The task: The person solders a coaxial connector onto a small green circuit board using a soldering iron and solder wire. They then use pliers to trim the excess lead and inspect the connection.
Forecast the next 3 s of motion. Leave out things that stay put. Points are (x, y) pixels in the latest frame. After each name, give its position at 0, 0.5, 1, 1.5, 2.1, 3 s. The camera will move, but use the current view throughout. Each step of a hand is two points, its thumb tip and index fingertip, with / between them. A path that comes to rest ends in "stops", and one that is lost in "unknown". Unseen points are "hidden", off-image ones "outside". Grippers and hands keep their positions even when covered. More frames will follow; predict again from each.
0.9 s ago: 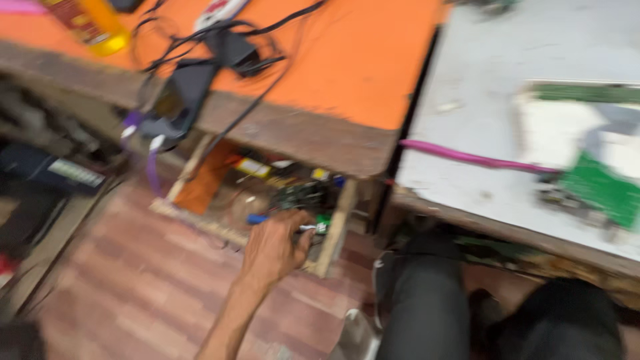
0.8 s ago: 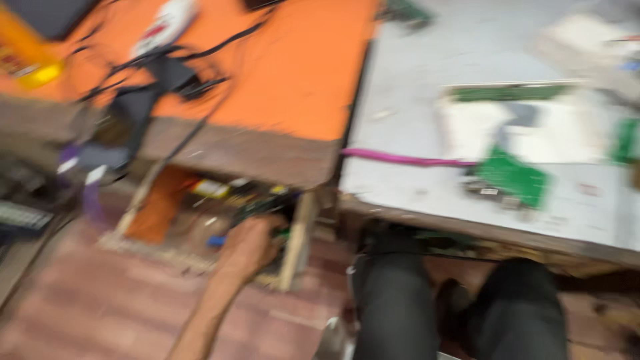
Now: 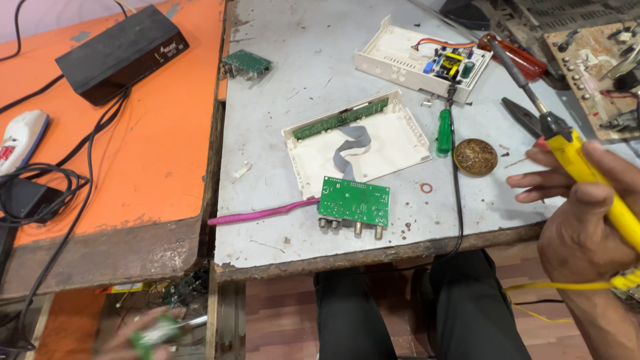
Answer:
green spool of solder wire: (156, 334) (419, 249) (442, 261) (426, 275) (417, 301) (366, 267)
yellow soldering iron: (572, 155) (518, 235) (527, 237) (507, 262) (505, 287) outside
left hand: (186, 334)/(184, 298) (415, 263)/(390, 225) (449, 283)/(418, 247) (450, 292)/(414, 257) (441, 314)/(407, 277) (391, 240)/(381, 234)
right hand: (588, 189)/(590, 159) (460, 304)/(517, 253) (464, 281)/(516, 255) (461, 284)/(499, 282) (449, 309)/(491, 312) outside/(639, 183)

